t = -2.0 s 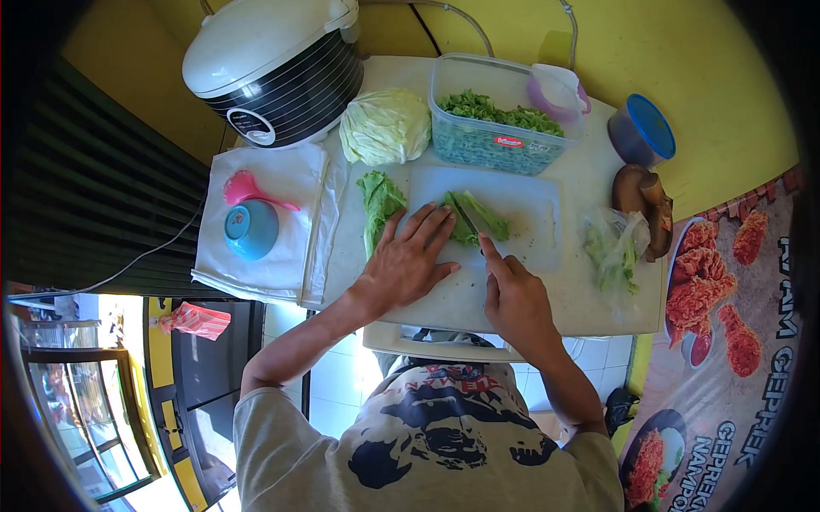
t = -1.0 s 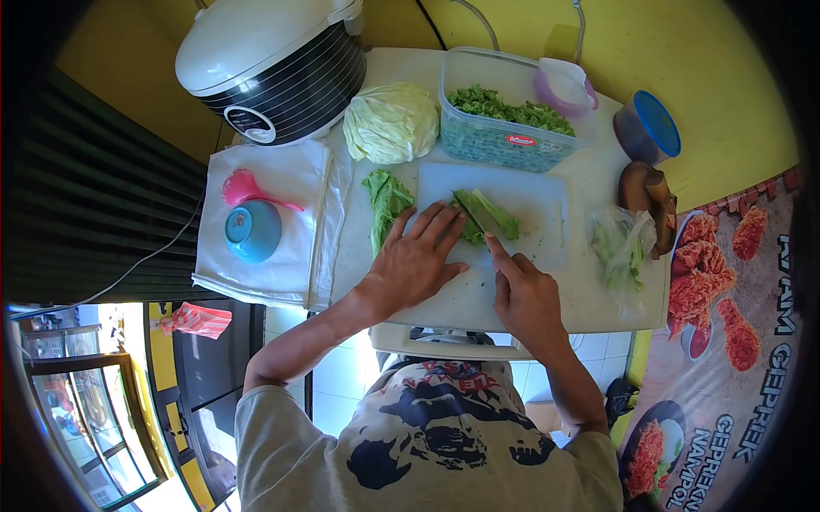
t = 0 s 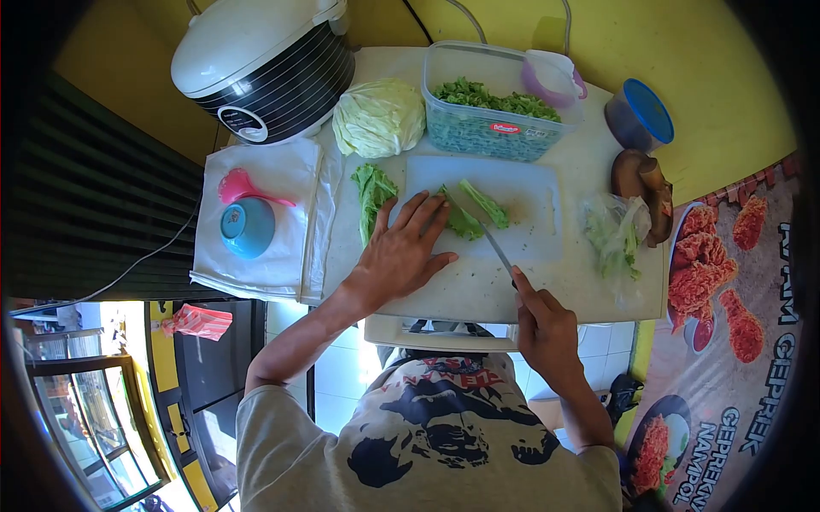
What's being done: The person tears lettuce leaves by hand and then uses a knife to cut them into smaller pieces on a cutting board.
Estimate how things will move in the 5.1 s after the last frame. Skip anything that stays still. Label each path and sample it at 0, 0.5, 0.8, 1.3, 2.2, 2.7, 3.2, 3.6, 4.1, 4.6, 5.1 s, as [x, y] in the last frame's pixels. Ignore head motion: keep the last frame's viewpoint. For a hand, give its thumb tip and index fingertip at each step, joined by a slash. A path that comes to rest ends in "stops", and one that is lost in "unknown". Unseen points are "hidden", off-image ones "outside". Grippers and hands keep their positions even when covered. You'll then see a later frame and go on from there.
black-handled kitchen knife: [505, 261] [500, 237] [472, 247] [465, 238] [479, 239] [460, 229] [494, 237] [490, 240] [470, 192] [450, 185] [450, 196]
small lettuce strip: hidden hidden hidden hidden hidden hidden [444, 228] [449, 216] [440, 218] [437, 211] [422, 210]
left hand: [451, 257]/[445, 206] [444, 262]/[444, 209] [443, 267]/[444, 225] [444, 265]/[445, 224] [430, 218]/[425, 202] [431, 217]/[427, 206] [430, 217]/[432, 209] [443, 213]/[438, 206] [432, 219]/[428, 198] [428, 221]/[422, 192] [413, 239]/[402, 202]
right hand: [521, 308]/[516, 267] [517, 284]/[511, 242] [488, 297]/[482, 253] [486, 285]/[473, 244] [495, 278]/[486, 240] [480, 273]/[470, 231] [505, 275]/[500, 238] [494, 270]/[502, 227] [457, 232]/[465, 191] [444, 224]/[447, 189] [460, 236]/[457, 185]

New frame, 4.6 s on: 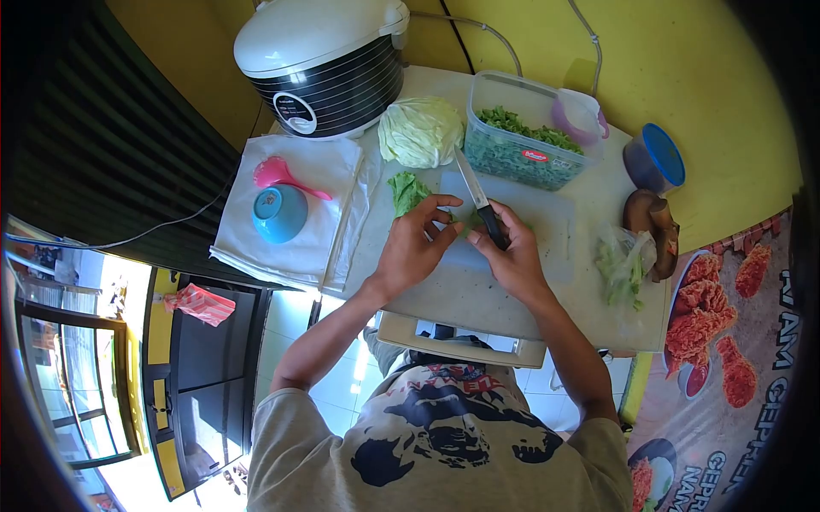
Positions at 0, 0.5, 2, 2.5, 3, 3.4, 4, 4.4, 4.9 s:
black-handled kitchen knife: [480, 201] [480, 209] [471, 261] [471, 257] [479, 263] [479, 253] [501, 256] [504, 258] [507, 266]
small lettuce strip: [466, 223] [453, 220] [444, 227] [444, 225] [447, 229] [451, 225] [452, 222] [460, 226] [470, 232]
left hand: [458, 230]/[455, 203] [441, 245]/[436, 209] [442, 264]/[445, 229] [443, 265]/[442, 224] [441, 268]/[446, 231] [442, 265]/[447, 232] [444, 229]/[449, 219] [455, 232]/[462, 211] [457, 233]/[471, 219]
right hand: [471, 235]/[477, 205] [485, 247]/[489, 200] [484, 321]/[484, 262] [483, 318]/[483, 259] [501, 319]/[488, 266] [509, 298]/[486, 251] [521, 300]/[508, 256] [527, 297]/[513, 259] [532, 297]/[508, 273]

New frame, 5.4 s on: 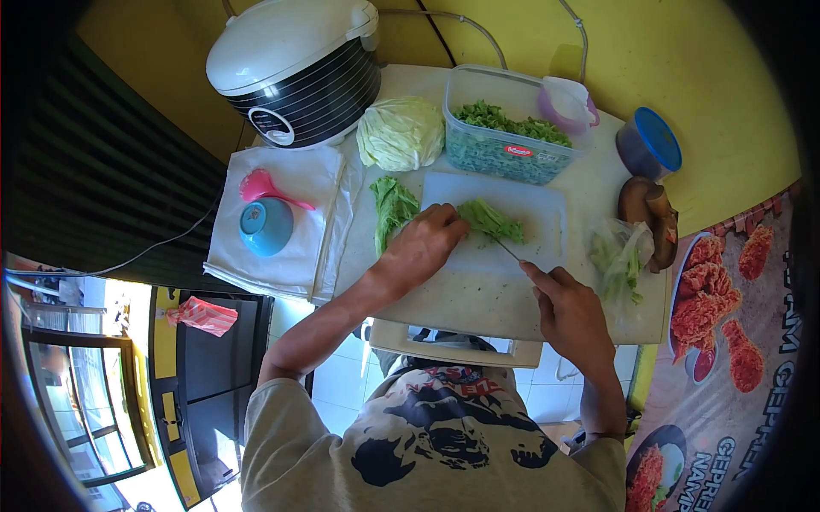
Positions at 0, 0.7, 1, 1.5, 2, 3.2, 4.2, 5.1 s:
black-handled kitchen knife: [518, 259] [522, 271] [534, 278] [543, 240] [520, 226] [497, 208] [488, 185] [472, 247]
narrow lettuce leaf piece: hidden hidden hidden hidden [482, 234] [452, 198] [466, 216] [452, 221]
left hand: [458, 237]/[465, 227] [484, 111]/[487, 100] [474, 249]/[482, 231] [485, 243]/[489, 235] [482, 221]/[484, 218] [444, 187]/[451, 187] [456, 222]/[457, 224] [437, 226]/[428, 232]
right hand: [545, 296]/[527, 267] [543, 307]/[530, 274] [556, 312]/[544, 277] [550, 273]/[549, 246] [525, 260]/[527, 229] [495, 241]/[499, 209] [474, 211]/[480, 213] [487, 291]/[480, 247]

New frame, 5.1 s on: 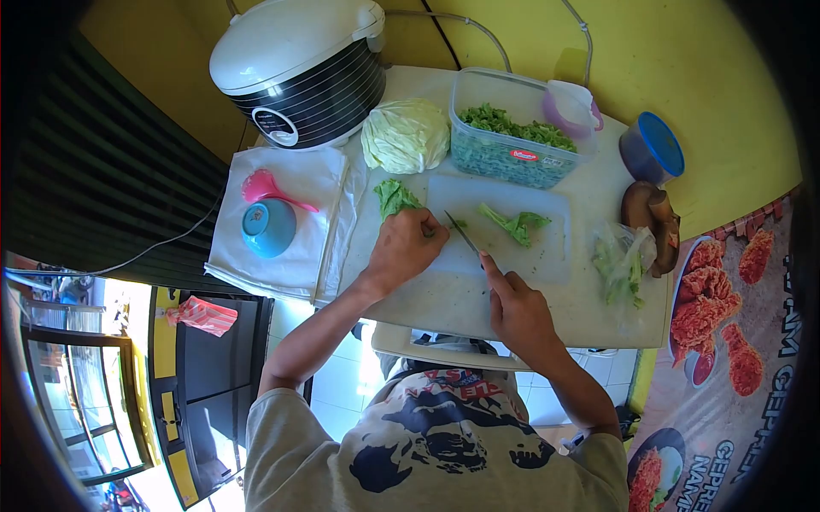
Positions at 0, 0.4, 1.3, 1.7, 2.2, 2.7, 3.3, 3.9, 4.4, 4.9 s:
black-handled kitchen knife: [477, 251] [475, 255] [485, 254] [479, 254] [469, 247] [496, 244] [476, 259] [467, 253] [479, 256] [467, 271]
narrow lettuce leaf piece: [456, 224] [455, 229] [456, 224] [455, 221] [453, 221] [466, 218] [453, 224] [450, 224] [440, 233] [441, 233]
left hand: [441, 230]/[432, 235] [441, 230]/[431, 236] [455, 228]/[450, 234] [444, 225]/[434, 229] [443, 228]/[434, 236] [462, 223]/[462, 229] [440, 238]/[433, 211] [437, 243]/[433, 232] [431, 240]/[429, 225] [428, 240]/[425, 216]
right hand: [491, 295]/[484, 251] [488, 302]/[483, 256] [499, 294]/[492, 257] [495, 298]/[489, 256] [483, 296]/[476, 249] [506, 290]/[506, 249] [493, 301]/[485, 262] [483, 296]/[474, 255] [492, 298]/[487, 258] [486, 313]/[476, 273]

